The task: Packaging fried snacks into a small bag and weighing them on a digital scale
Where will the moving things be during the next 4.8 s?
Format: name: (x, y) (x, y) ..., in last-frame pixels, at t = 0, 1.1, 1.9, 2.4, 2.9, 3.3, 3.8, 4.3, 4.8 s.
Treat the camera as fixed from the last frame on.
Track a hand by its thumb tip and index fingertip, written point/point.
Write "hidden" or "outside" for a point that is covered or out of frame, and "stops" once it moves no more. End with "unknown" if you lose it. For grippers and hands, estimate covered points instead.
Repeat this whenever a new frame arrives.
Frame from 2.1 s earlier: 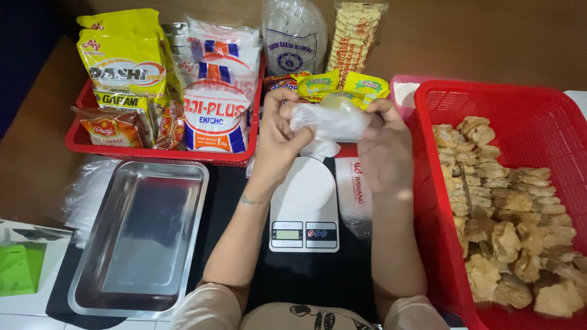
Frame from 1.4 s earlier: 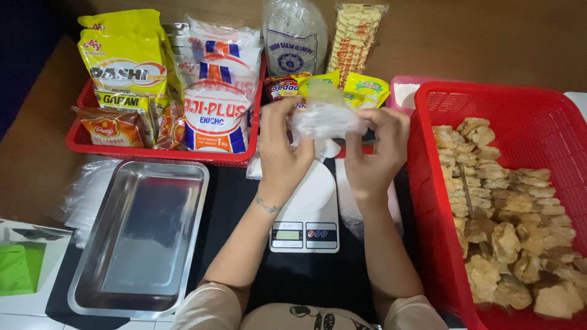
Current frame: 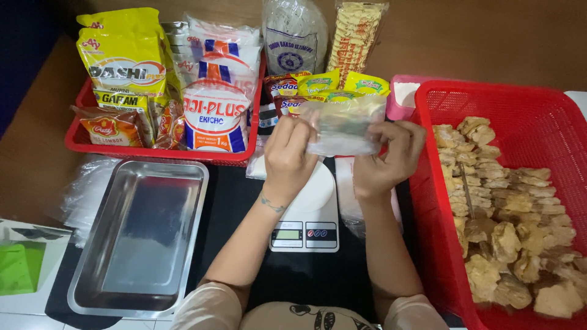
small clear plastic bag: (341, 126) (338, 116) (332, 122) (332, 129) (331, 124) (324, 118) (327, 112) (312, 146) (305, 174)
left hand: (309, 124)/(309, 141) (319, 121)/(318, 111) (312, 128)/(300, 94) (301, 135)/(309, 115) (310, 121)/(331, 113) (305, 119)/(326, 108) (312, 119)/(329, 104) (291, 154)/(310, 136) (288, 180)/(301, 167)
right hand: (378, 121)/(372, 133) (367, 121)/(365, 106) (373, 119)/(369, 101) (362, 132)/(364, 111) (347, 119)/(348, 118) (333, 128)/(339, 106) (334, 120)/(338, 105) (323, 152)/(324, 135) (317, 177)/(314, 163)

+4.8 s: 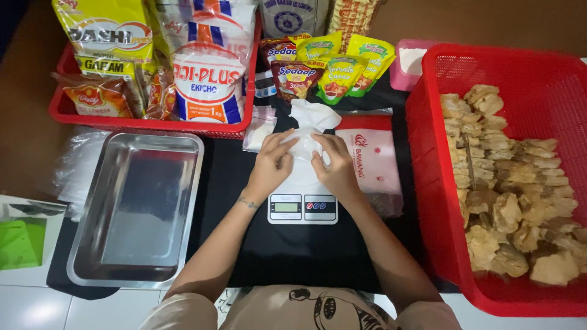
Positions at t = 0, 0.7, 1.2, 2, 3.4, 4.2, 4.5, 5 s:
golden fried snack piece: (489, 104) (489, 104) (489, 104) (489, 104) (495, 104) (444, 177) (389, 182) (321, 127)
left hand: (286, 153)/(299, 140) (283, 155)/(296, 137) (285, 153)/(294, 137) (286, 153)/(297, 136) (285, 153)/(296, 136) (281, 156)/(291, 137) stops
right hand: (316, 150)/(312, 135) (342, 164)/(339, 153) (461, 227)/(460, 218) (499, 114)/(507, 100) (501, 116)/(505, 108) (450, 201)/(446, 184) (387, 192)/(392, 192) (321, 137)/(325, 132)

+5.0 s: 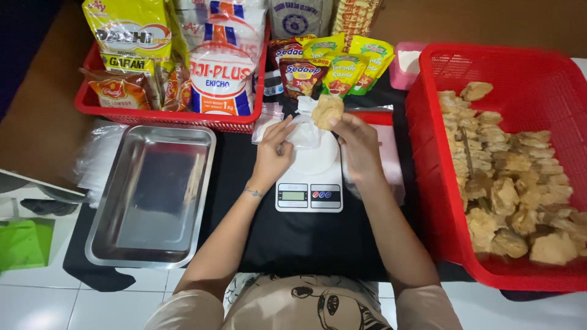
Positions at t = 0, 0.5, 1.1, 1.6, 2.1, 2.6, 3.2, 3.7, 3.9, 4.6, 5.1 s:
golden fried snack piece: (327, 112) (318, 121) (306, 133) (306, 136) (304, 136) (305, 135) (306, 135) (308, 134) (308, 133) (311, 133) (313, 133)
right hand: (328, 121)/(331, 117) (319, 128)/(325, 121) (314, 139)/(315, 126) (314, 141)/(314, 132) (314, 138)/(310, 128) (314, 132)/(311, 125) (318, 134)/(311, 127) (326, 126)/(325, 121) (330, 124)/(329, 118) (381, 150)/(380, 145) (518, 189)/(527, 192)

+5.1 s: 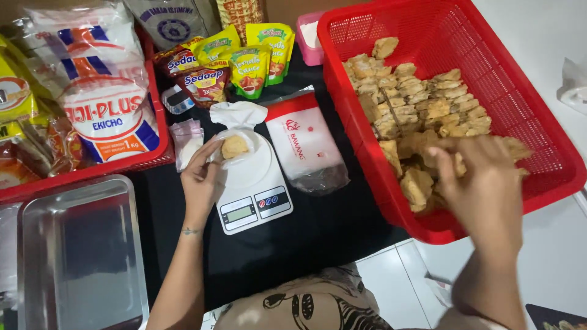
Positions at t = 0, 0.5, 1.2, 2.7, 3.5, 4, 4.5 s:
golden fried snack piece: (432, 148) (432, 148) (432, 148) (354, 150) (249, 116) (240, 121) (230, 140)
right hand: (434, 151)/(443, 152) (415, 153)/(441, 143) (442, 145)/(456, 135) (379, 154)/(372, 149) (262, 113)/(267, 120) (251, 116)/(256, 119) (237, 135)/(241, 130)

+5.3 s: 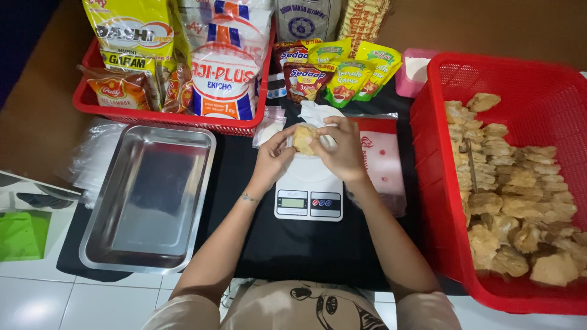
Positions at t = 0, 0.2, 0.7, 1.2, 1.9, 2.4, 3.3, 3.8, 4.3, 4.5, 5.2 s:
left hand: (293, 149)/(299, 125) (292, 151)/(298, 125) (292, 146)/(295, 122) (292, 141)/(302, 123) (293, 139)/(288, 114) (295, 141)/(295, 123) (295, 142)/(296, 122) (285, 137)/(286, 122) (290, 139)/(295, 141) (293, 146)/(297, 140) (298, 149)/(294, 139)
right hand: (311, 141)/(317, 135) (310, 144)/(315, 139) (309, 140)/(309, 125) (302, 138)/(299, 127) (318, 139)/(320, 123) (334, 123)/(333, 116) (330, 126)/(328, 109) (328, 132)/(324, 135) (329, 134)/(323, 133) (328, 137)/(323, 133) (326, 146)/(326, 129)

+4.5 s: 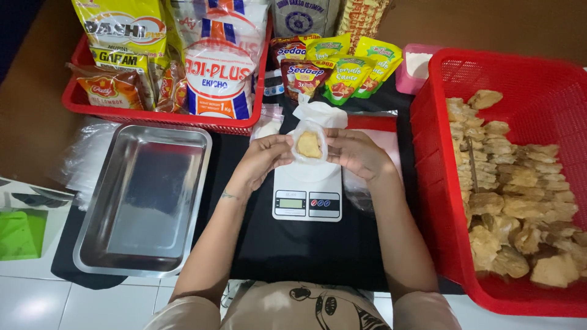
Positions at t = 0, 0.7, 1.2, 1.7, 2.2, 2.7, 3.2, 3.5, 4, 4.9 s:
small clear plastic bag: (309, 145) (311, 147) (312, 144) (314, 137) (316, 145) (321, 145) stops
golden fried snack piece: (308, 144) (310, 144) (312, 144) (313, 139) (314, 145) (317, 146) (322, 144) stops
left hand: (291, 147)/(295, 141) (296, 149)/(292, 139) (292, 144)/(301, 143) (296, 147)/(311, 127) (301, 153)/(315, 134) (300, 153)/(318, 134) (305, 148)/(319, 134) stops
right hand: (327, 138)/(322, 133) (325, 146)/(325, 129) (337, 134)/(328, 136) (335, 135)/(324, 122) (333, 146)/(327, 129) (362, 159)/(361, 146) (472, 224)/(484, 221) (524, 206)/(531, 203) (493, 210)/(514, 210) (498, 205)/(520, 205)

